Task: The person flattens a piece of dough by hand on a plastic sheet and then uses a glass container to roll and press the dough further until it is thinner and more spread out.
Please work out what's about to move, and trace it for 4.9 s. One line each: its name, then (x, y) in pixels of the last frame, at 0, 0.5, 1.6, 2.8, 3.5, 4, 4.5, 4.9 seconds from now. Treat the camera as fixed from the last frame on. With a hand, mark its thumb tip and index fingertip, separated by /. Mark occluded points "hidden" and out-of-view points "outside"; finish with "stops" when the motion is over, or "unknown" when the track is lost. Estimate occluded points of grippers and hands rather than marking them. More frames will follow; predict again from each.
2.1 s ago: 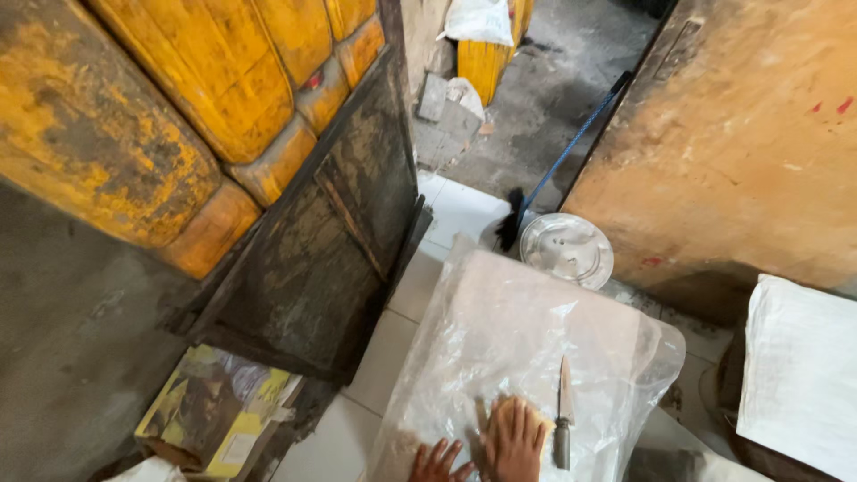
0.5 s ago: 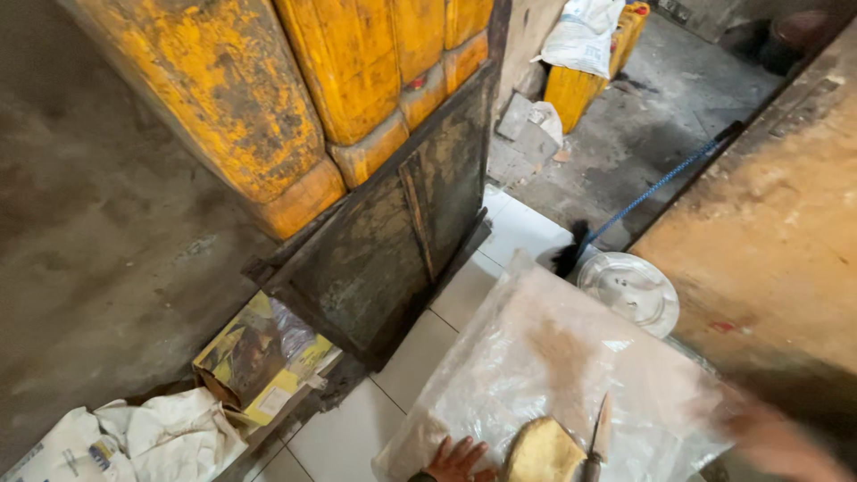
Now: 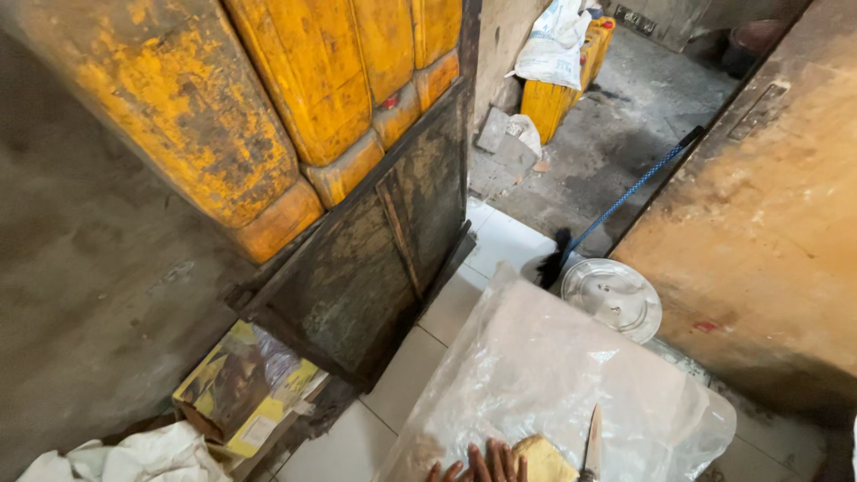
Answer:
flat piece of yellow dough: (540, 465) (549, 457) (528, 471) (546, 447) (551, 434) (547, 430) stops
kitchen knife with dark handle: (589, 455) (589, 455) (589, 455) (589, 455) (589, 455) (589, 455) (586, 404) (599, 378)
left hand: (500, 481)/(513, 454) (521, 475)/(537, 450) (507, 473)/(522, 450) outside/(487, 457) outside/(491, 444) outside/(489, 439) outside/(489, 436) outside/(493, 433)
right hand: (457, 450)/(470, 415) (481, 435)/(497, 401) (521, 423)/(546, 394) (511, 434)/(538, 401) (519, 374)/(541, 348) (504, 368)/(525, 337) (580, 427)/(588, 422) (596, 407)/(604, 393)

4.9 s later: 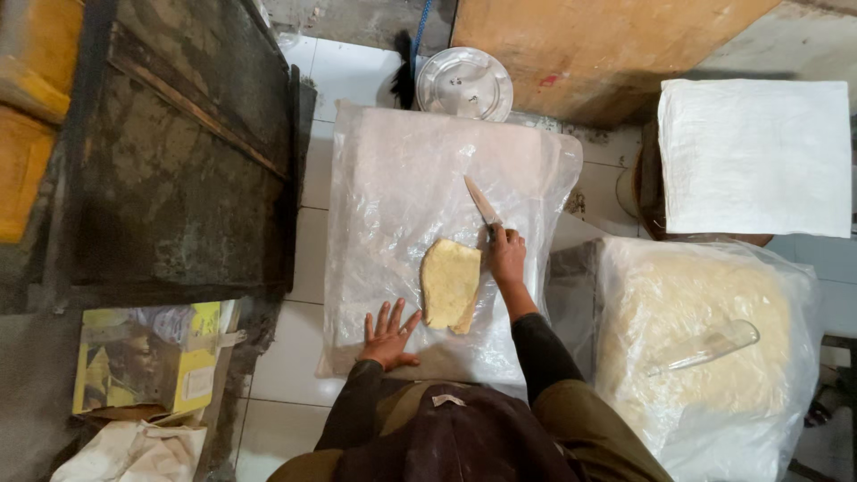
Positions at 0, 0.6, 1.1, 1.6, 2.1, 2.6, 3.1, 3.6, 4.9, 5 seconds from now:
flat piece of yellow dough: (450, 287) (450, 287) (450, 287) (450, 287) (450, 287) (447, 291) (449, 263) (459, 259) (444, 259) (443, 259)
kitchen knife with dark handle: (486, 214) (484, 214) (614, 260) (752, 378) (715, 367) (707, 352) stops
left hand: (417, 364)/(417, 310) (415, 364)/(415, 309) (410, 358)/(410, 304) (411, 357)/(407, 303) (411, 359)/(402, 318) (413, 295)/(409, 283) (385, 299)/(412, 290) (411, 295)/(409, 285) (429, 307)/(432, 291) (425, 305)/(428, 292)
right hand: (493, 241)/(495, 225) (489, 241)/(497, 225) (597, 293)/(617, 278) (725, 386)/(761, 390) (687, 372)/(718, 370) (478, 301)/(482, 282) (382, 287)/(379, 253) (389, 281)/(390, 244) (442, 310)/(440, 295) (438, 304)/(436, 293)

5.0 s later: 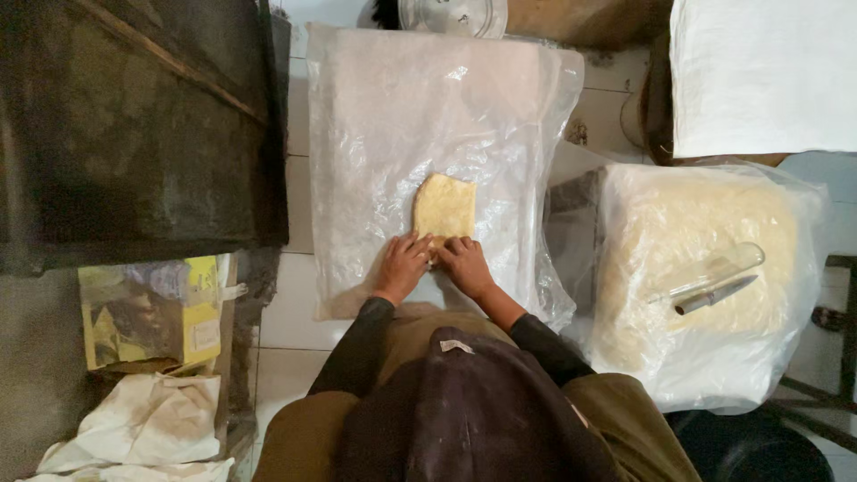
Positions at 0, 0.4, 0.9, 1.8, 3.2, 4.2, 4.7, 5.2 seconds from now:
left hand: (426, 265)/(429, 252) (436, 273)/(434, 253) (456, 277)/(459, 247) (460, 279)/(457, 251) (458, 277)/(463, 247) (461, 272)/(463, 242) (460, 264)/(461, 241) (460, 263)/(464, 236)
right hand: (439, 263)/(437, 252) (458, 259)/(455, 244) (481, 252)/(467, 234) (455, 245)/(448, 220) (459, 204)/(463, 193) (408, 194)/(399, 153) (390, 212)/(375, 167) (415, 184)/(415, 148)

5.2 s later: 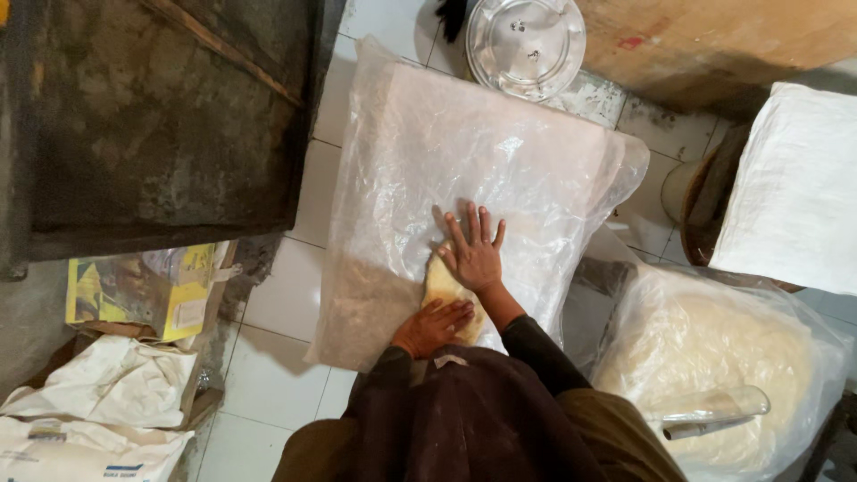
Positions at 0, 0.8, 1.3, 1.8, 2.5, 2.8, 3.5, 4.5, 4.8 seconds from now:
flat piece of yellow dough: (451, 289) (476, 282) (473, 276) (481, 278) (462, 262) (469, 267) (461, 275) stops
clear plastic sheet: (469, 221) (469, 221) (469, 221) (469, 221) (469, 221) (469, 221) (469, 221) (459, 240) (456, 262)
left hand: (458, 337)/(470, 311) (464, 338)/(479, 322) (453, 350)/(463, 325) (461, 356)/(468, 333) (448, 343)/(458, 325) (417, 333)/(411, 305) (400, 315)/(389, 298) (310, 381)/(311, 382) (308, 433)/(319, 425)
right hand: (434, 249)/(445, 211) (417, 280)/(421, 240) (411, 263)/(411, 229) (387, 290)/(389, 249) (450, 281)/(464, 254) (416, 300)/(422, 265) (489, 297)/(508, 280) (544, 397)/(523, 391) (545, 420)/(512, 414)

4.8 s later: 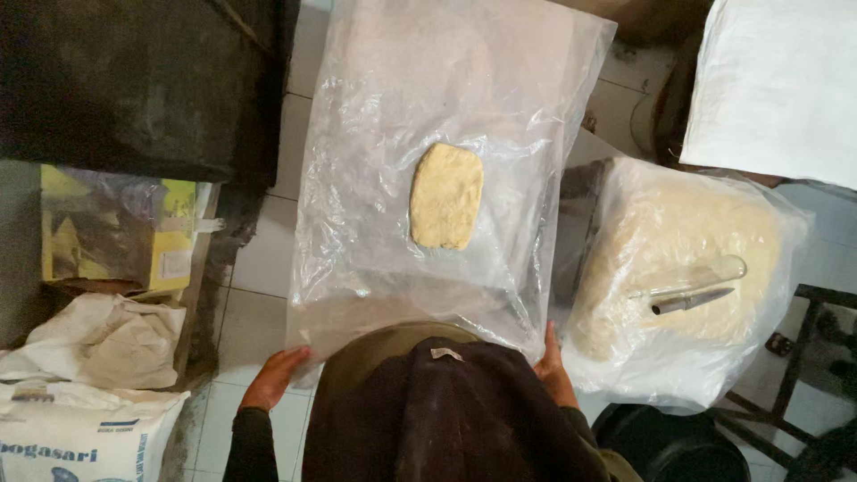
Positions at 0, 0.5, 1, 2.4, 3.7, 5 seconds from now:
clear plastic sheet: (439, 181) (452, 168) (444, 144) (448, 137) (437, 180) (444, 168)
left hand: (307, 347)/(318, 347) (309, 238)/(336, 228) (321, 192)/(305, 182) (300, 199)/(297, 203) (284, 294)/(291, 285) outside/(307, 18)
right hand: (539, 315)/(507, 319) (524, 300)/(491, 297) (493, 265)/(532, 247) (560, 242)/(554, 242) (511, 311)/(513, 314) (591, 33)/(588, 40)

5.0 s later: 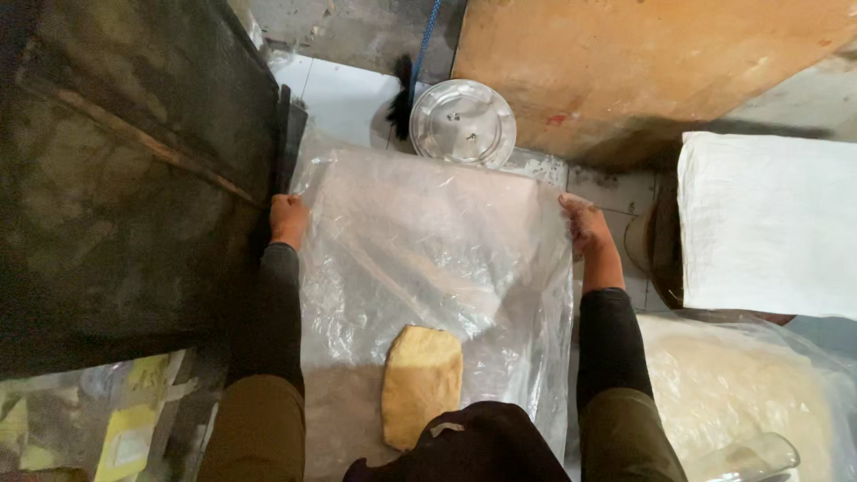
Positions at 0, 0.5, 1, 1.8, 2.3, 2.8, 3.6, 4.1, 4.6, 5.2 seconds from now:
clear plastic sheet: (435, 321) (428, 310) (427, 296) (426, 271) (426, 358) (423, 377) (422, 372) (428, 366) (430, 347) (417, 356)
left hand: (300, 183)/(294, 198) (301, 182)/(310, 186) (301, 128)/(301, 121) unknown
right hand: (562, 194)/(560, 196) (563, 184)/(555, 181) (596, 150)/(604, 127) (721, 122)/(748, 92) (610, 379)/(609, 372) (580, 410)/(567, 395) (530, 309)/(513, 305) (712, 332)/(718, 323) (466, 333)/(485, 297) (571, 301)/(575, 303)

